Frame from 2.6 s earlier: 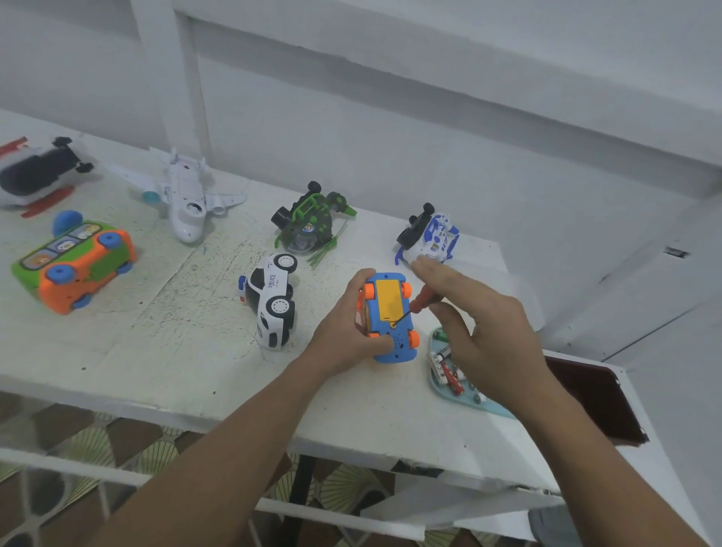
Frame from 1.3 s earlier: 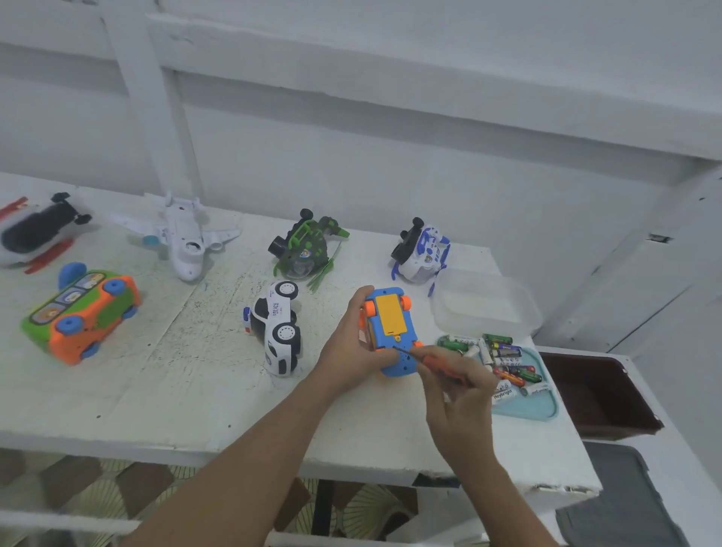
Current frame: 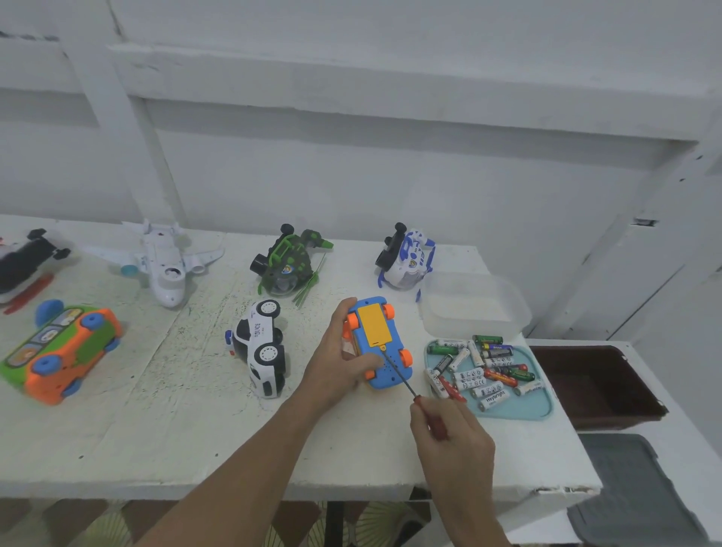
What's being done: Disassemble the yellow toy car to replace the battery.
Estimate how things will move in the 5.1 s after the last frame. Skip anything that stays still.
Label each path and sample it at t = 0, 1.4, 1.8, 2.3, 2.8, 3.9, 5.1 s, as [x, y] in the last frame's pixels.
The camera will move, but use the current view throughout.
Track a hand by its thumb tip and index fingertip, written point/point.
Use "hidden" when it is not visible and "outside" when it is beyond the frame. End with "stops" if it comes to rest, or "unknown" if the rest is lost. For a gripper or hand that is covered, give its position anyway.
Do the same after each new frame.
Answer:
yellow toy phone car with blue base: [379, 342] [376, 343] [376, 343] [375, 343] [373, 344] [464, 256] [472, 265]
red-handled screwdriver: [420, 400] [424, 399] [398, 316] [429, 318] [425, 318] [532, 182] [533, 207]
yellow battery cover: [375, 325] [372, 324] [372, 324] [409, 337] [409, 354] [411, 347] [411, 347]
green battery: hidden hidden hidden [373, 324] [373, 325] [463, 239] [489, 255]
green battery: hidden hidden hidden [363, 327] [361, 328] [457, 239] hidden
left hand: [381, 357]/[365, 301] [375, 347]/[363, 298] [374, 348]/[360, 297] [370, 350]/[357, 301] [372, 352]/[355, 301] [459, 261]/[454, 208] [474, 270]/[478, 220]
right hand: [417, 404]/[417, 409] [428, 408]/[415, 388] [377, 327]/[394, 339] [418, 343]/[437, 348] [416, 345]/[432, 341] [541, 169]/[548, 161] [538, 192]/[538, 186]

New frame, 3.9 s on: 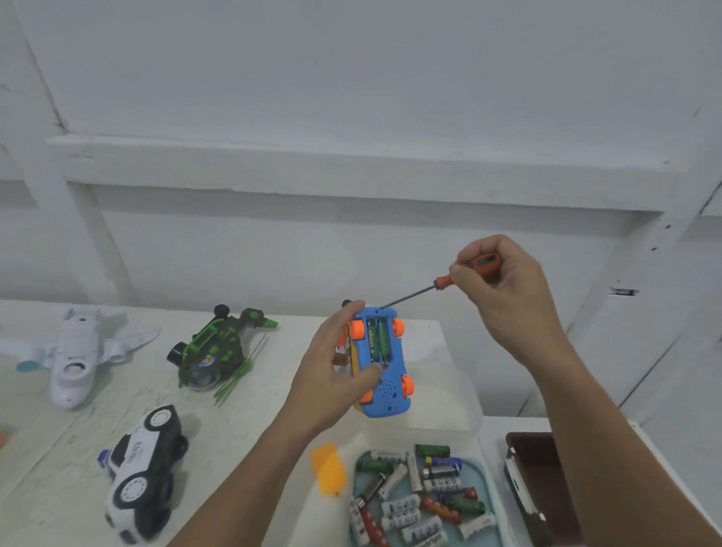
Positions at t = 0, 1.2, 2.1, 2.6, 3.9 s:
yellow toy phone car with blue base: [379, 362] [398, 367] [401, 364] [406, 361] [402, 370]
red-handled screwdriver: [444, 281] [471, 296] [462, 334] [462, 355] [458, 309]
green battery: [384, 338] [415, 357] [430, 425] stops
green battery: [372, 341] hidden [389, 345] [393, 343] [407, 360]
left hand: [375, 367]/[367, 305] [401, 372]/[405, 313] [391, 366]/[381, 313] [395, 361]/[384, 313] [412, 380]/[409, 319]
right hand: [454, 266]/[457, 259] [471, 281]/[471, 275] [461, 324]/[469, 318] [459, 353]/[465, 352] [463, 295]/[464, 290]

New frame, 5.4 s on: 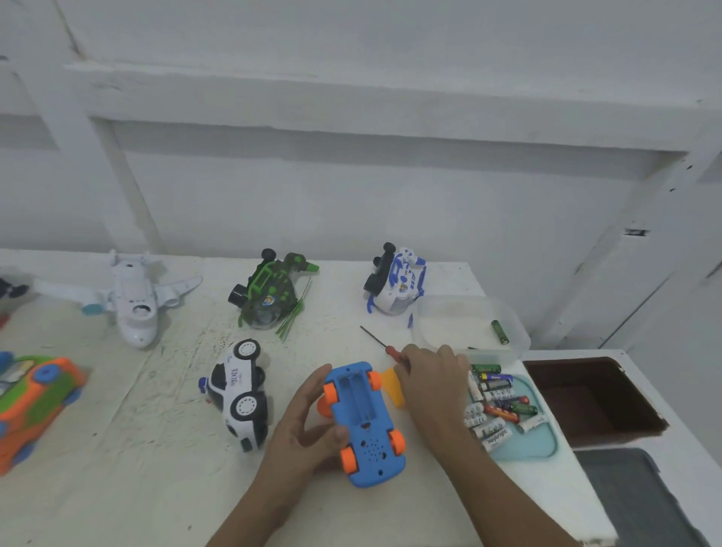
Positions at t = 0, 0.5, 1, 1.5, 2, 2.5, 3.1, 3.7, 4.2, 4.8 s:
yellow toy phone car with blue base: [364, 424] [359, 432] [358, 431] [357, 430] [348, 433] [351, 433] [354, 434] [353, 430] [347, 431] [355, 428]
green battery: [436, 385] [436, 385] [430, 385] [424, 360] [348, 405] [349, 410] [349, 410] [347, 408] stops
left hand: [352, 433]/[334, 369] [345, 446]/[331, 375] [344, 443]/[329, 376] [346, 445]/[329, 375] [347, 449]/[331, 377] [348, 451]/[330, 379] [353, 456]/[332, 376] [345, 443]/[328, 377] [341, 442]/[328, 376] [349, 428]/[325, 377]
right hand: [405, 383]/[410, 383] [458, 368]/[451, 370] [440, 373]/[432, 376] [428, 358]/[421, 359] [353, 405]/[353, 414] [359, 421]/[350, 408] [359, 419]/[351, 410] [356, 432]/[352, 412] [351, 435]/[344, 409] [462, 376]/[444, 367]

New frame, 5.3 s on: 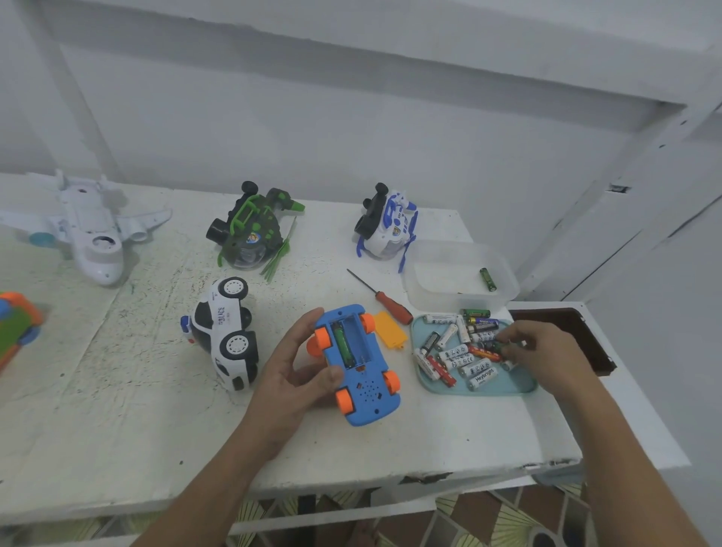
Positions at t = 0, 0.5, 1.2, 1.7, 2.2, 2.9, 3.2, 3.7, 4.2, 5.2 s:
yellow battery cover: [389, 330] [389, 330] [389, 330] [389, 330] [389, 330] [384, 301] [353, 340] [347, 341] stops
green battery: [504, 351] [442, 314] [355, 339] [357, 342] [355, 340] [354, 339] hidden hidden hidden hidden
right hand: [503, 351]/[496, 343] [456, 309]/[443, 297] [351, 325]/[353, 317] [354, 325]/[361, 312] [401, 317]/[394, 318] [388, 309]/[398, 289] [362, 347]/[364, 327] [357, 344]/[360, 327] [352, 344]/[365, 328] [348, 341]/[380, 350]

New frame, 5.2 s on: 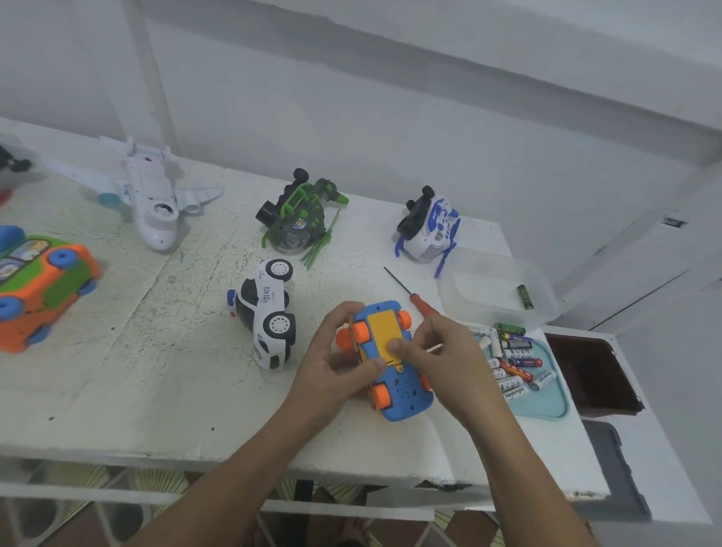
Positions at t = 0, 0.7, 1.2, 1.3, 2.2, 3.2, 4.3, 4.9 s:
red-handled screwdriver: [415, 298] [416, 298] [449, 275] [470, 281] [468, 337] [445, 351] [424, 368] [425, 363]
right hand: [387, 337]/[418, 351] [432, 312]/[442, 316] [479, 270]/[481, 272] [505, 270]/[505, 267] [497, 316]/[506, 290] [496, 338]/[481, 310] [429, 330]/[499, 359] [440, 349]/[471, 337]

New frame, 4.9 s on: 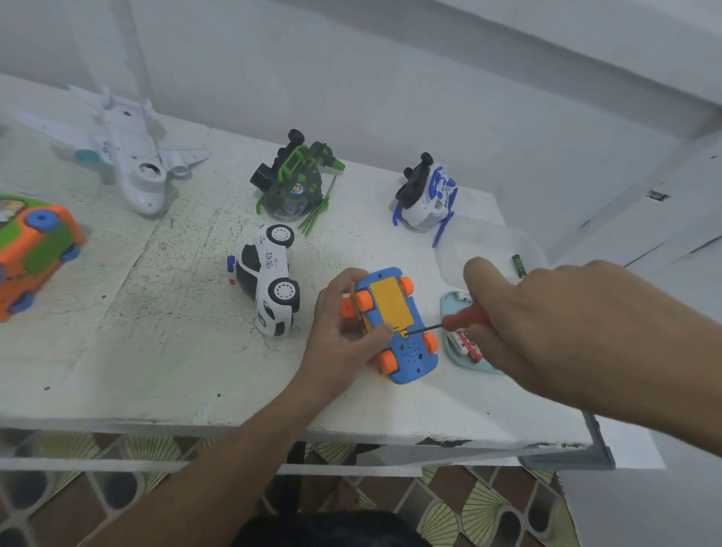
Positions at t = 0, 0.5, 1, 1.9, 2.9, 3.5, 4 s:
yellow toy phone car with blue base: [394, 325] [394, 326] [393, 326] [398, 324] [410, 287] [411, 270] [404, 278]
red-handled screwdriver: [451, 323] [446, 315] [461, 324] [488, 381] [535, 389] stops
yellow battery cover: [390, 303] [391, 303] [390, 303] [392, 302] [405, 266] hidden hidden
left hand: [386, 325]/[370, 276] [386, 325]/[368, 276] [387, 326]/[371, 278] [387, 329]/[377, 283] [389, 276]/[386, 255] [395, 267]/[395, 242] [403, 265]/[404, 245]
right hand: [459, 311]/[492, 298] [447, 304]/[463, 286] [491, 295]/[521, 326] [503, 388]/[506, 378] [412, 313]/[417, 278] [434, 272]/[412, 269] [428, 277]/[432, 300]

